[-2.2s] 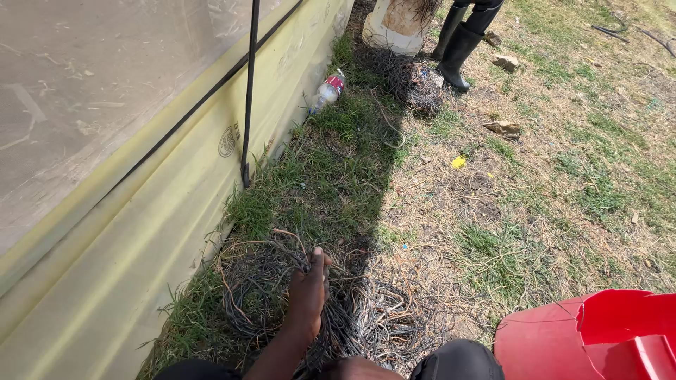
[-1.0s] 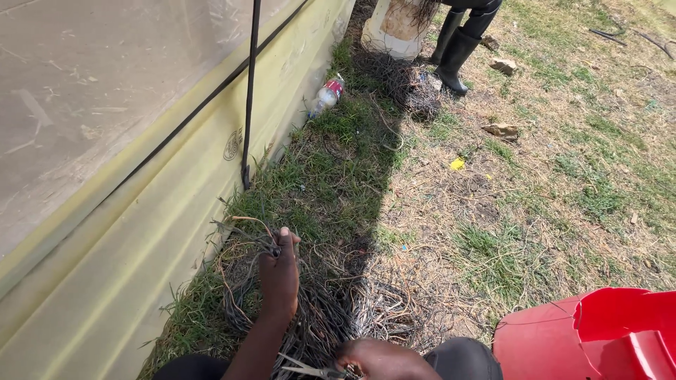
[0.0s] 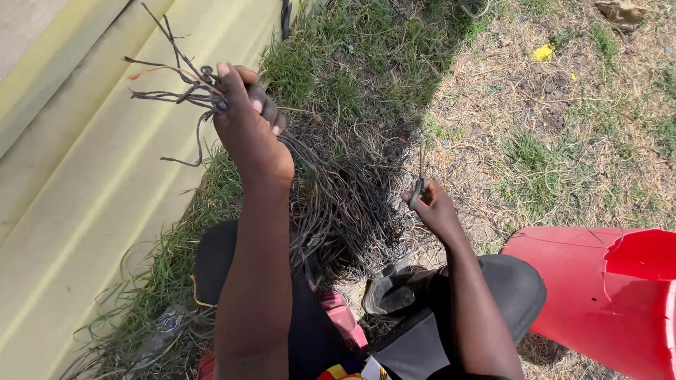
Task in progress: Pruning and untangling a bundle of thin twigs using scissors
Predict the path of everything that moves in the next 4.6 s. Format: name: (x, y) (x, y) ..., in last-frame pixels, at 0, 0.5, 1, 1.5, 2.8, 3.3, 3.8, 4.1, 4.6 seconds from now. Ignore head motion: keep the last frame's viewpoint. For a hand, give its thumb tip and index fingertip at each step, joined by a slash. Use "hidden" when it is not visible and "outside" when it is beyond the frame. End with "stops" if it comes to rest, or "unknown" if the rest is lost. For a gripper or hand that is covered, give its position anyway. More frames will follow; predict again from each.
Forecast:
bunch of straightened thin dark twigs: (230, 103) (278, 105) (271, 102) (219, 113) (378, 150) (249, 92) (394, 169) (408, 184) (378, 148)
scissors with dark handles and blue pivot: (420, 182) (391, 203) (367, 222) (346, 237) (447, 146) (609, 168) (477, 153) (484, 150) (477, 164)
large tangled bundle of thin twigs: (349, 206) (375, 206) (603, 37) (369, 128) (352, 159) stops
left hand: (221, 67)/(253, 79) (263, 68)/(290, 87) (258, 71)/(283, 82) (196, 72)/(228, 88) (397, 141)/(409, 159) (252, 71)/(277, 67) (410, 175)/(420, 181) (426, 195)/(418, 212) (395, 142)/(415, 149)
right hand: (401, 205)/(412, 196) (337, 243)/(351, 232) outside (364, 236)/(362, 224) (416, 171)/(430, 151) (575, 160)/(581, 161) (440, 172)/(459, 151) (446, 166)/(467, 149) (444, 176)/(433, 169)

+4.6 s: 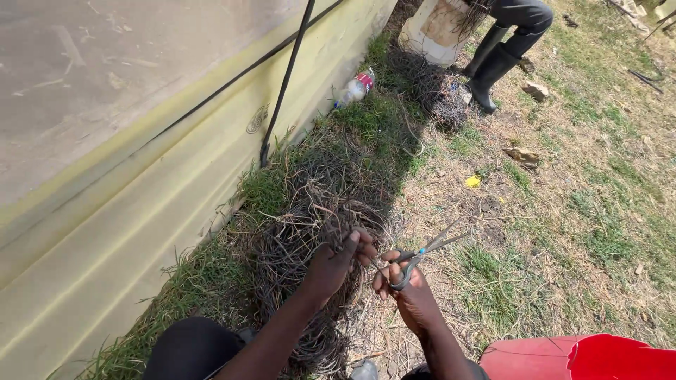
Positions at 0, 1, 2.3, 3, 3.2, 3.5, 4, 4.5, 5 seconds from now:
bunch of straightened thin dark twigs: (338, 241) (354, 260) (336, 234) (208, 217) (236, 199) (296, 224) (329, 239) (301, 229) (323, 244)
scissors with dark handles and blue pivot: (421, 251) (403, 248) (404, 239) (370, 249) (402, 231) (412, 238) (392, 247) (343, 273) (348, 273)
left hand: (352, 235)/(368, 241) (365, 256)/(367, 272) (344, 252)/(341, 224) (215, 183)/(237, 191) (243, 179)/(262, 184) (307, 222)/(298, 219) (344, 241)/(345, 245) (311, 214)/(320, 231) (340, 232)/(344, 251)
right hand: (396, 263)/(387, 257) (378, 251)/(389, 243) (370, 244)/(380, 241) (350, 261)/(360, 244) (374, 248)/(384, 235) (377, 251)/(391, 238) (359, 263)/(373, 252) (335, 300)/(343, 292) (349, 299)/(337, 291)

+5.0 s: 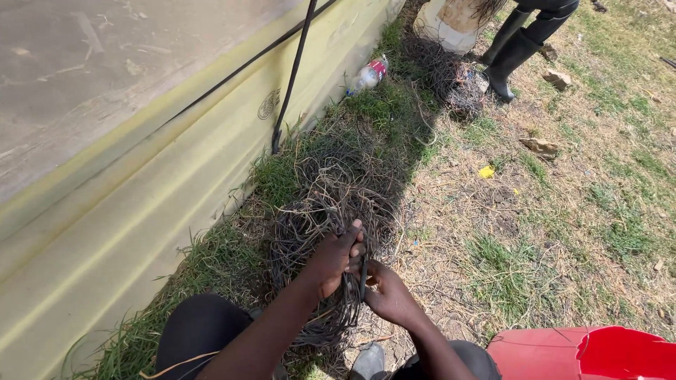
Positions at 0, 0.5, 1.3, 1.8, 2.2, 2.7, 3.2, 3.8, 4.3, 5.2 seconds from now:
bunch of straightened thin dark twigs: (340, 234) (342, 233) (301, 209) (213, 181) (345, 237) (220, 207) (184, 201) (335, 226) (192, 215) (125, 236)
scissors with dark handles and blue pivot: (364, 264) (367, 257) (461, 229) (522, 242) (382, 242) (366, 236) (597, 236) (379, 220) (355, 232) (330, 288)
large tangled bundle of thin twigs: (327, 243) (327, 243) (327, 243) (327, 243) (327, 243) (327, 243) (364, 217) (350, 242) (349, 251) (353, 226)
left hand: (357, 222)/(361, 241) (355, 223)/(357, 239) (315, 185)/(328, 204) (221, 171)/(224, 169) (352, 235)/(347, 243) (218, 185)/(235, 222) (184, 179)/(205, 201) (340, 223)/(332, 222) (176, 182)/(199, 188) (70, 240)/(91, 213)
right hand: (366, 289)/(354, 281) (357, 287)/(355, 283) (420, 242)/(419, 229) (469, 239)/(482, 229) (363, 253)/(377, 242) (367, 253)/(369, 231) (509, 203)/(545, 198) (363, 227)/(375, 213) (359, 243)/(367, 223) (348, 284)/(356, 278)

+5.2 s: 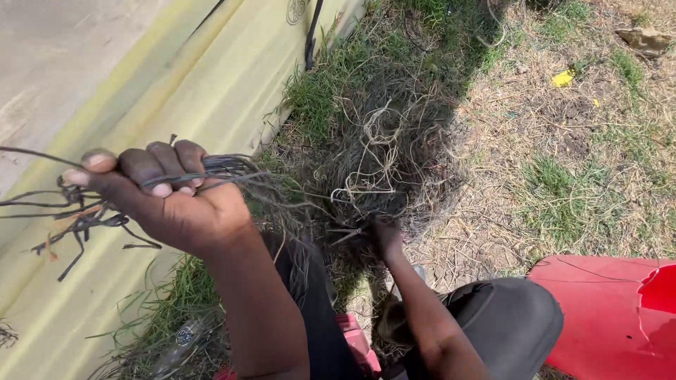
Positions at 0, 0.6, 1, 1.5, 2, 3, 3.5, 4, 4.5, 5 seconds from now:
bunch of straightened thin dark twigs: (143, 185) (164, 244) (137, 287) (233, 150) (256, 137) (377, 142) (396, 170) (304, 109) (362, 110) (171, 86)
scissors with dark handles and blue pivot: (359, 230) (401, 176) (368, 202) (395, 150) (474, 133) (448, 160) (441, 177) (419, 183) (366, 205) (400, 268)
large tangled bundle of thin twigs: (386, 169) (364, 185) (385, 189) (406, 172) (395, 189) (390, 211) (390, 211) (396, 187) (397, 194) (380, 183)
left hand: (86, 189)/(103, 161) (61, 293)/(88, 286) (34, 283)/(73, 300) (259, 121)/(254, 112) (271, 127)/(265, 111) (391, 147)/(394, 167) (416, 173)/(410, 176) (320, 90)/(330, 98) (378, 87)/(387, 99) (167, 61)/(196, 70)
right hand: (378, 227)/(385, 222) (400, 188)/(405, 175) (366, 213)/(369, 195) (389, 164)/(406, 152) (453, 145)/(472, 135) (414, 164)/(436, 157) (413, 189)/(426, 180) (397, 195)/(417, 170) (365, 219)/(382, 203) (404, 256)/(407, 249)

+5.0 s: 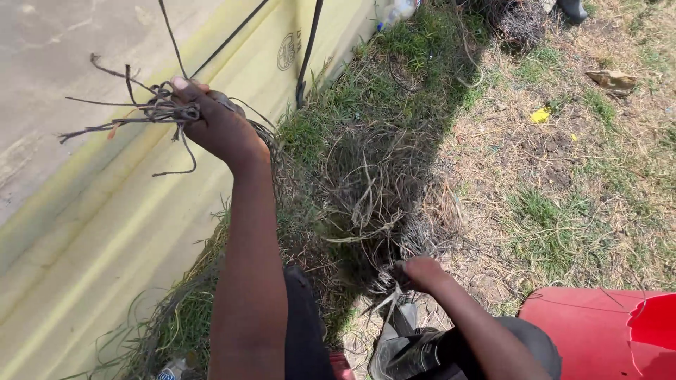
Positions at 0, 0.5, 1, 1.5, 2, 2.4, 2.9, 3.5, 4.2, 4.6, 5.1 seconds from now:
bunch of straightened thin dark twigs: (182, 109) (240, 110) (269, 94) (293, 116) (386, 201) (379, 196) (396, 206) (392, 203) (355, 161) (364, 160) (381, 180)
scissors with dark handles and blue pivot: (397, 292) (399, 209) (393, 202) (433, 208) (446, 210) (428, 214) (442, 215) (467, 200) (389, 240) (382, 226) (395, 221)
large tangled bundle of thin twigs: (378, 206) (374, 229) stops
left hand: (180, 86)/(207, 94) (253, 82)/(267, 91) (282, 79)/(288, 97) (295, 132)/(289, 132) (400, 205)/(396, 222) (393, 189)/(396, 212) (414, 203)/(411, 215) (407, 199)/(411, 222) (367, 147)/(379, 165) (378, 150)/(388, 173) (397, 174)/(403, 194)
right hand: (401, 280)/(405, 273) (380, 218)/(393, 200) (401, 227)/(405, 197) (415, 212)/(427, 200) (414, 218)/(426, 210) (403, 223)/(422, 207) (414, 222)/(431, 214) (432, 219)/(442, 208) (374, 261)/(388, 259) (367, 249)/(365, 268) (379, 231)/(379, 245)

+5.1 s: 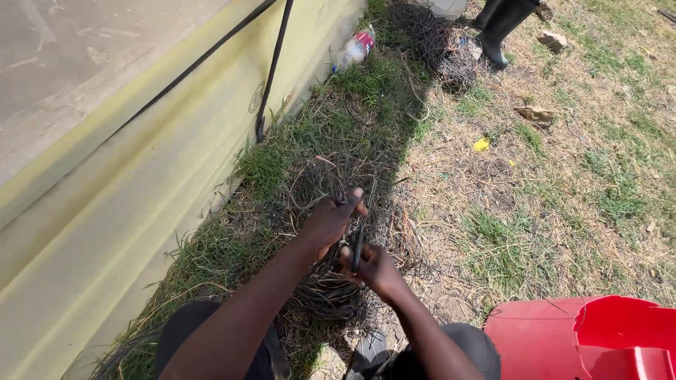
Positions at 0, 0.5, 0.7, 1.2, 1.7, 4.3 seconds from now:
bunch of straightened thin dark twigs: (340, 201) (338, 200) (332, 196) (295, 159) (221, 138) (257, 367)
scissors with dark handles and blue pivot: (359, 239) (368, 223) (390, 218) (352, 227) (345, 253) (413, 222)
large tangled bundle of thin twigs: (338, 253) (338, 253) (338, 253) (338, 253) (332, 232) (311, 354)
left hand: (354, 192)/(363, 211) (352, 191)/(361, 208) (345, 187)/(357, 203) (310, 138)/(321, 165) (229, 120)/(252, 137) outside
right hand: (344, 251)/(346, 264) (353, 245)/(356, 260) (371, 235)/(366, 244) (342, 242)/(356, 228) (335, 272)/(351, 273) (396, 230)/(394, 246)

